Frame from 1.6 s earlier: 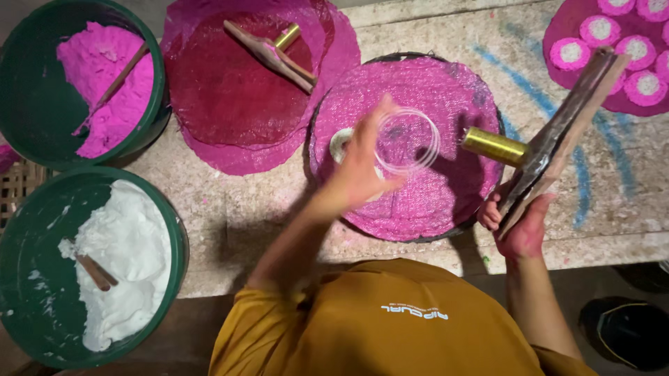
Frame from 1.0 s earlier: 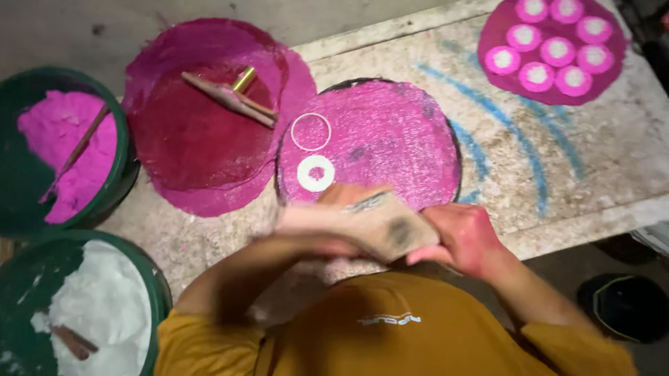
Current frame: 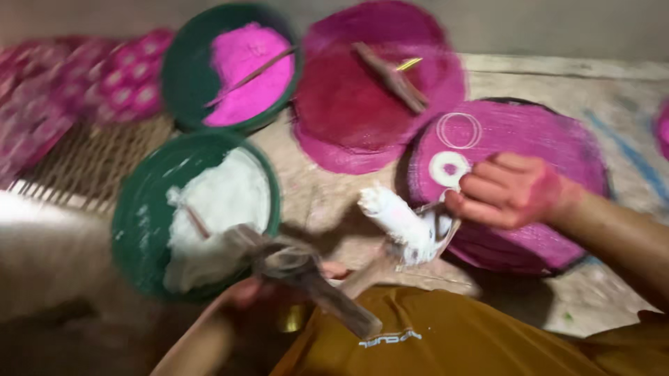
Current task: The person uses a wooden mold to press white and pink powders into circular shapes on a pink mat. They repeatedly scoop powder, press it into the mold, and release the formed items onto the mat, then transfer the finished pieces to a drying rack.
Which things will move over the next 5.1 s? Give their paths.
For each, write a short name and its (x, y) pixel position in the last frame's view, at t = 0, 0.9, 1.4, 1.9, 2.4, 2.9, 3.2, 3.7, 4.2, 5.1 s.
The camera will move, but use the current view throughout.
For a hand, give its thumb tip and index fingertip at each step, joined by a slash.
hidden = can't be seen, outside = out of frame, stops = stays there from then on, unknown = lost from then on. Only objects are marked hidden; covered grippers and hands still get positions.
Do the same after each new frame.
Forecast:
wooden press mold with brass tube: (291, 266) (250, 258) (181, 269) (142, 288) (137, 286) (153, 279) (197, 262) (196, 251) (206, 251) (173, 225)
wooden press plunger: (410, 235) (287, 197) (180, 201) (100, 247) (91, 249) (137, 218) (214, 200) (195, 179) (208, 190) (119, 172)
wooden-handled spatula for white dough: (195, 220) (195, 220) (195, 222) (194, 224) (193, 226) (234, 215) (217, 235) (198, 215) (213, 230) (243, 207)
left hand: (349, 287)/(362, 290) (268, 281)/(269, 261) (206, 278)/(203, 268) (159, 270)/(145, 269) (151, 264)/(132, 263) (153, 262)/(127, 249) (222, 246)/(210, 229) (215, 248)/(195, 231) (216, 236)/(196, 218) (182, 217)/(143, 203)
right hand: (456, 199)/(458, 195) (295, 222)/(284, 226) (218, 197)/(196, 184) (177, 190)/(188, 194) (193, 233)/(183, 240) (222, 221)/(203, 225) (204, 247)/(179, 243) (206, 213)/(182, 209) (200, 238)/(183, 237) (236, 222)/(218, 206)

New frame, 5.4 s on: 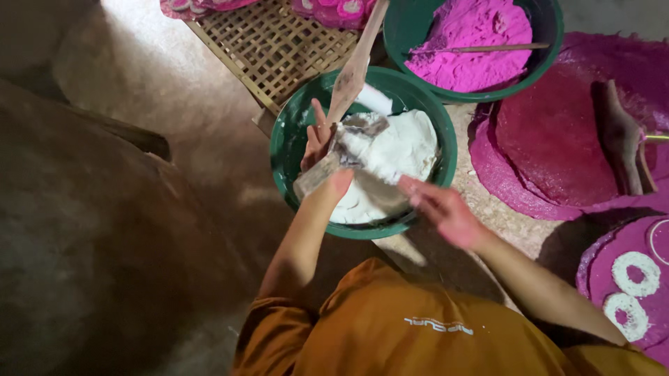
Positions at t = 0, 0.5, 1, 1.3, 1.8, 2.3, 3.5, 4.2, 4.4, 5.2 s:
wooden press mold with brass tube: (350, 149) (353, 164) (393, 200) (490, 274) outside outside outside outside outside outside
wooden press plunger: (352, 84) (368, 91) (466, 119) outside outside outside outside outside outside outside
thin white plastic ring: (663, 241) (663, 241) (663, 241) (663, 241) (663, 241) (663, 241) (638, 294) outside stops
wooden-handled spatula for white dough: (392, 180) (409, 172) (394, 169) (386, 168) stops
round black tray with pink mesh mat: (632, 287) (632, 287) (632, 287) (632, 287) (632, 287) outside outside stops
left hand: (358, 142)/(312, 104) (353, 150)/(330, 112) (397, 222)/(412, 204) (502, 280)/(518, 274) outside (643, 241)/(642, 229) (606, 310)/(659, 262) outside (665, 213)/outside (650, 198)/(660, 210)
right hand: (412, 198)/(401, 175) (436, 184)/(419, 168) (492, 163)/(472, 114) outside outside outside outside outside outside outside

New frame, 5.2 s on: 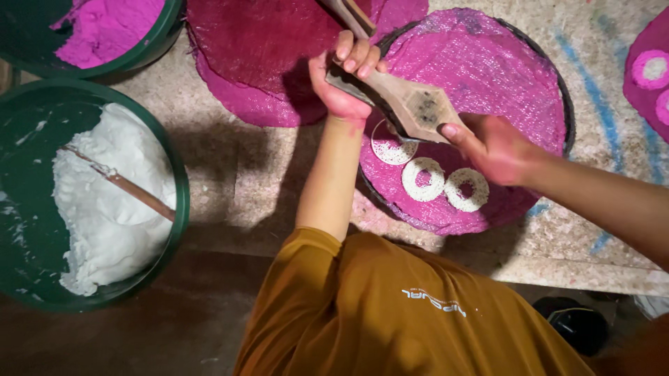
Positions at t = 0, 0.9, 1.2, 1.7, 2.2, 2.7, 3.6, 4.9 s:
wooden press mold with brass tube: (402, 120) (539, 107) (569, 120) (559, 140) (546, 141) (438, 150) (412, 114) (534, 164)
wooden press plunger: (421, 107) (590, 112) (614, 139) (604, 155) (589, 154) (465, 129) (429, 100) (549, 173)
thin white plastic ring: (394, 141) (392, 142) (409, 99) (410, 105) (404, 122) (402, 125) (400, 132) (417, 96)
left hand: (328, 55)/(341, 60) (392, 171)/(395, 102) (405, 130)/(399, 60) (360, 132)/(355, 105) (393, 146)/(394, 141) (350, 64)/(404, 58) (336, 47)/(354, 67) (419, 127)/(420, 55)
right hand: (448, 126)/(450, 131) (616, 155)/(553, 159) (637, 173)/(570, 168) (622, 186)/(558, 188) (611, 192)/(543, 183) (494, 144)/(481, 179) (451, 115)/(465, 121) (556, 193)/(516, 224)

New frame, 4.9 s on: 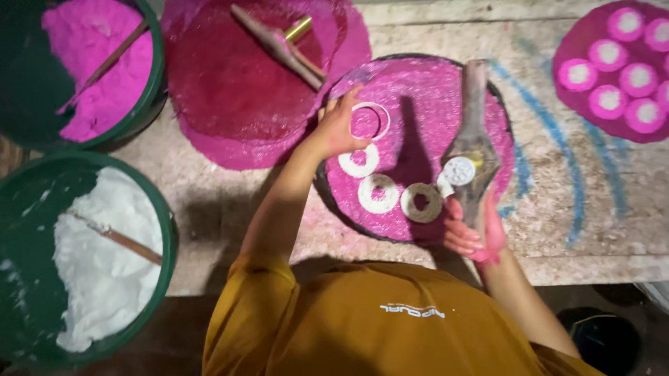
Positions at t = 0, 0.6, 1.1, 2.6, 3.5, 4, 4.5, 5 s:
wooden press mold with brass tube: (468, 162) (373, 299) (304, 361) outside (57, 300) (68, 283) (9, 296) (3, 287)
wooden press plunger: (483, 167) (424, 314) outside outside (34, 226) (51, 209) outside outside
thin white plastic ring: (368, 121) (357, 102) stops
wooden-handled spatula for white dough: (125, 242) (125, 242) (125, 242) (73, 245) (146, 198) (126, 230) (102, 218) (110, 220)
left hand: (369, 147)/(358, 87) (399, 374)/(454, 289) (279, 353)/(300, 312) outside (60, 279)/(15, 256) (94, 260)/(62, 239) (32, 271)/outside (17, 271)/outside
right hand: (495, 184)/(464, 217) (457, 340)/(467, 280) outside/(371, 358) (53, 271)/(33, 276) (104, 219)/(111, 213) (112, 236)/(80, 236) (64, 249)/(36, 240) (93, 259)/(44, 258)

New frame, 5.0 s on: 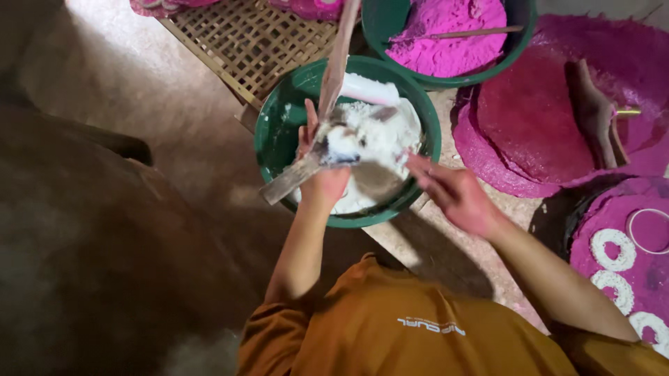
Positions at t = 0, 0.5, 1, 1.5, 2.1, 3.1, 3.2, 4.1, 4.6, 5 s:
wooden press mold with brass tube: (337, 149) (288, 118) (436, 214) (538, 324) outside outside (637, 298) (662, 277) (644, 252) outside
wooden press plunger: (337, 81) (294, 63) (586, 196) (664, 368) outside outside outside outside outside outside
thin white plastic ring: (651, 231) (651, 231) (651, 231) (651, 231) (651, 231) (635, 254) (635, 254) (630, 258) stops
wooden-handled spatula for white dough: (402, 159) (390, 169) (373, 149) stops
round black tray with pink mesh mat: (627, 272) (627, 272) (627, 272) (627, 272) (639, 282) outside stops
left hand: (352, 147)/(341, 120) (319, 129)/(303, 107) (453, 250)/(471, 216) (556, 345)/(562, 335) (606, 207)/(600, 192) (618, 253)/(637, 225) (647, 216)/outside (623, 175)/(634, 187) (626, 154)/(634, 171) (644, 173)/(661, 186)
right hand: (417, 187)/(399, 160) (403, 183)/(390, 157) (597, 192)/(628, 114) outside outside outside outside/(640, 352) outside outside outside

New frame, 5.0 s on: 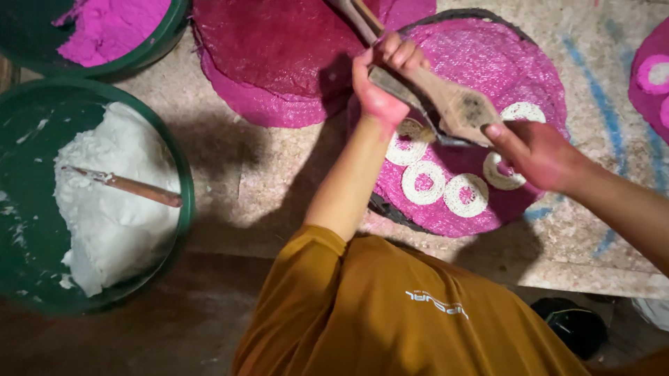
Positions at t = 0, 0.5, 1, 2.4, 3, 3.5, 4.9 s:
wooden press mold with brass tube: (444, 127) (506, 97) (574, 131) (422, 95) (424, 86) (436, 101) (440, 223)
wooden press plunger: (467, 111) (550, 105) (615, 150) (443, 75) (440, 67) (451, 83) (462, 258)
thin white plastic ring: (405, 143) (405, 146) (409, 143) (408, 102) stops
left hand: (370, 49)/(389, 54) (414, 144)/(422, 130) (403, 169)/(415, 106) (321, 10)/(359, 29) (339, 6)/(365, 29) (354, 23)/(378, 42) (465, 248)/(488, 193)
right hand: (492, 128)/(499, 148) (571, 145)/(518, 133) (620, 194)/(559, 183) (470, 86)/(484, 129) (465, 82)/(476, 103) (476, 93)/(488, 119) (496, 286)/(510, 243)

